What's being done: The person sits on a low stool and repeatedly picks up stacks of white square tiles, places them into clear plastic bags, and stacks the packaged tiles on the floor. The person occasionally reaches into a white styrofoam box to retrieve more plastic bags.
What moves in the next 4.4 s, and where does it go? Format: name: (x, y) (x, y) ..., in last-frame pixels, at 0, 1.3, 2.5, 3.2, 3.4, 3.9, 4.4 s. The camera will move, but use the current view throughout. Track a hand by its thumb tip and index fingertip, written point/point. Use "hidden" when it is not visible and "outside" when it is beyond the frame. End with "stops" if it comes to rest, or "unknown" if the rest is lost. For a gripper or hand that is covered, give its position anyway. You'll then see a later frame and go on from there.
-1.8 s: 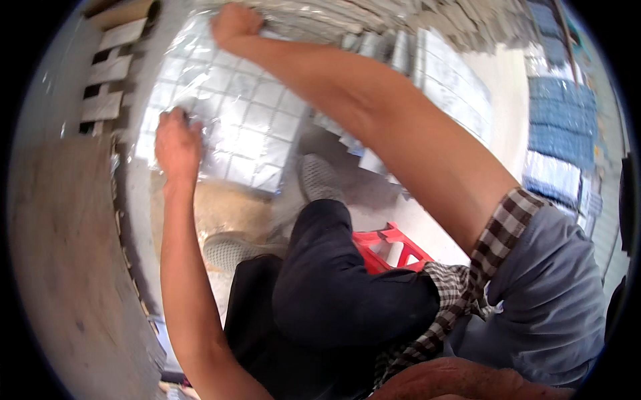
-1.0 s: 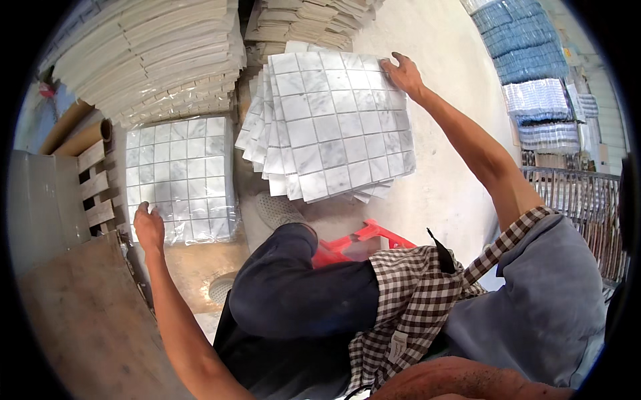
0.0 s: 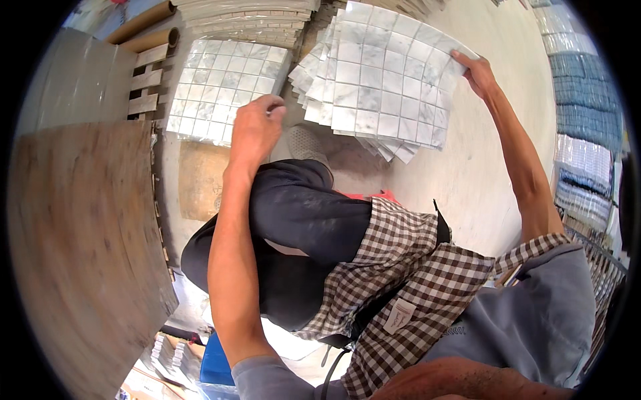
white marble mosaic tile sheet: (394, 78) (227, 64) (241, 88) (241, 91) (243, 91) (246, 95) (252, 95)
left hand: (280, 107)/(279, 101) (258, 108)/(260, 109) (261, 125)/(263, 126) (264, 129)/(262, 144) (264, 136)/(267, 143) (259, 137)/(263, 145) (258, 138)/(262, 143)
right hand: (455, 52)/(451, 53) outside (213, 34)/(228, 21) (238, 30)/(240, 17) stops

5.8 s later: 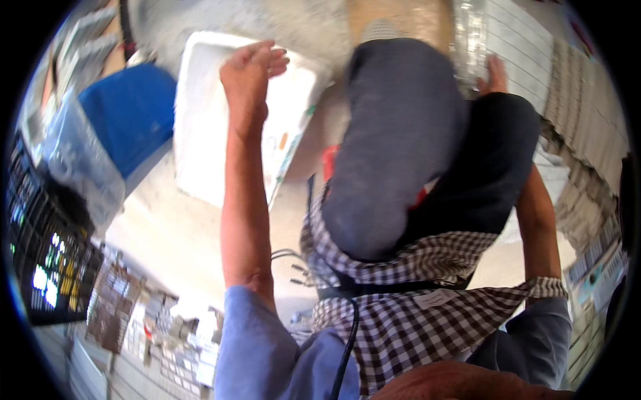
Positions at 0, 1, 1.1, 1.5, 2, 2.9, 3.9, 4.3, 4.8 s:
clear plastic sheet: hidden (247, 140) (247, 136) (241, 152) (231, 147) (603, 258) (552, 146) (561, 133) (558, 107)
left hand: (269, 46)/(275, 41) (237, 153)/(238, 151) (237, 154)/(238, 151) (218, 156)/(215, 157) (181, 158)/(180, 160) (565, 301)/(578, 297) (549, 63)/(545, 55) (565, 50)/(562, 35) unknown
right hand: (482, 76)/(490, 56) (476, 112)/(484, 101) (479, 118)/(486, 107) (476, 133)/(475, 124) (465, 123)/(462, 118) (580, 212)/(614, 210) (600, 156)/(595, 153) (611, 145)/(610, 135) (590, 139)/(587, 124)

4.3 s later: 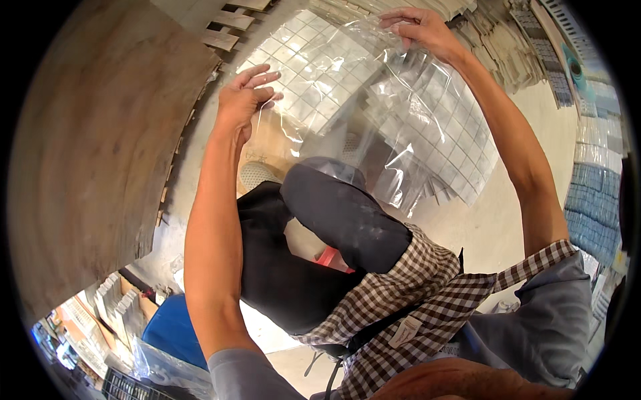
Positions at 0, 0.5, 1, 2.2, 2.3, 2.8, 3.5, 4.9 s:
clear plastic sheet: (359, 115) (330, 117) (358, 138) (333, 102) (324, 97) (313, 89) (310, 88) (291, 85)
white marble mosaic tile sheet: (449, 132) (449, 132) (449, 132) (449, 132) (449, 132) (449, 132) (449, 132) (428, 139)
left hand: (272, 86)/(267, 69) (288, 63)/(291, 37) (332, 98)/(376, 85) (272, 74)/(272, 76) (270, 72)/(270, 73) (252, 70)/(250, 73) (252, 70)/(245, 75) (306, 68)/(304, 68)
right hand: (395, 27)/(388, 21) (396, 51)/(386, 43) (371, 77)/(360, 80) (337, 18)/(334, 18) (329, 17)/(327, 17) (305, 14)/(300, 11) (311, 38)/(306, 31) (487, 132)/(488, 134)

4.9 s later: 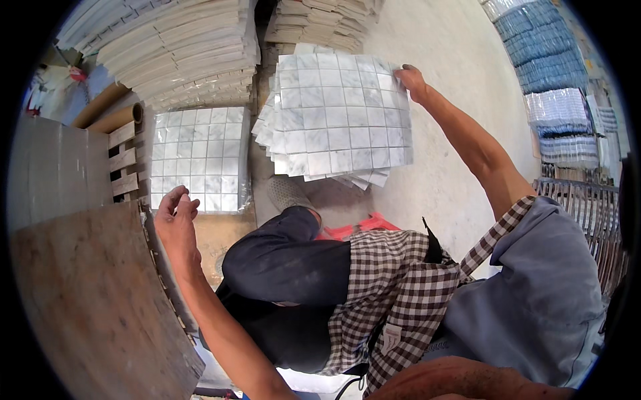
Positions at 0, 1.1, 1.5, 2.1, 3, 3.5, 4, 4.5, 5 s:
white marble mosaic tile sheet: (343, 113) (359, 104) (219, 172) (187, 162) (196, 164) (201, 157) (203, 156) (204, 153) (191, 176)
left hand: (185, 194)/(184, 186) (283, 164)/(252, 134) (230, 160)/(231, 165) (226, 180)/(231, 184) (226, 186)/(231, 187) (231, 193)/(233, 198) (227, 192)/(230, 191) (223, 194)/(228, 195) (172, 217)/(170, 213)
right hand: (395, 69)/(398, 67) (472, 10)/(451, 8) unknown

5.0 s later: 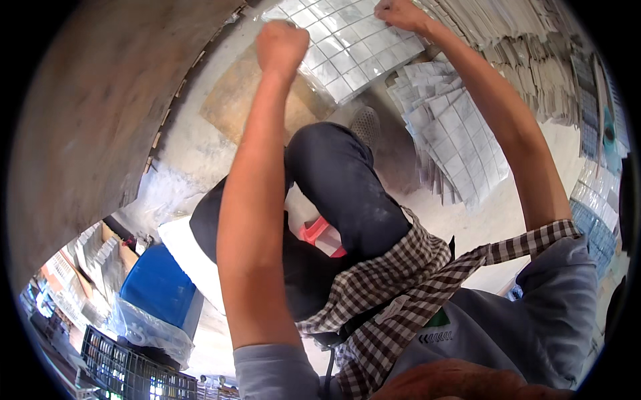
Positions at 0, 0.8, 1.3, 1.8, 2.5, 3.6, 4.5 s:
clear plastic sheet: hidden (229, 232) (229, 233) (232, 241) (226, 252) (219, 268) (234, 296)
left hand: (296, 32)/(291, 31) (258, 225)/(248, 238) (252, 223)/(252, 224) (242, 251)/(242, 251) (242, 259)/(243, 259) (217, 282)/(206, 279) (212, 316)/(209, 315)
right hand: (377, 15)/(381, 12) (299, 119)/(296, 110) (305, 113)/(300, 104) (332, 100)/(333, 105) (331, 92)/(337, 97) (220, 260)/(207, 247) (221, 274)/(219, 271)

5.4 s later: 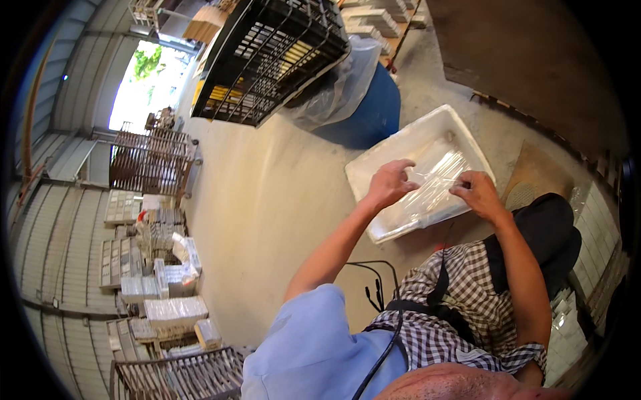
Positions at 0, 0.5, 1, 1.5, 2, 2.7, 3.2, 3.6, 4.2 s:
clear plastic sheet: (434, 192) (426, 193) (486, 183) (598, 258) (588, 260) (582, 251) (588, 241) stops
left hand: (413, 182)/(411, 167) (385, 164)/(385, 159) (435, 121)/(433, 120) (611, 152)/(606, 153) (601, 204)/(598, 205) (589, 209)/(586, 208) (593, 194)/(590, 194) (593, 185)/(590, 188) (594, 189)/(599, 177)
right hand: (454, 190)/(460, 188) (472, 168)/(470, 170) (567, 151)/(564, 141) unknown

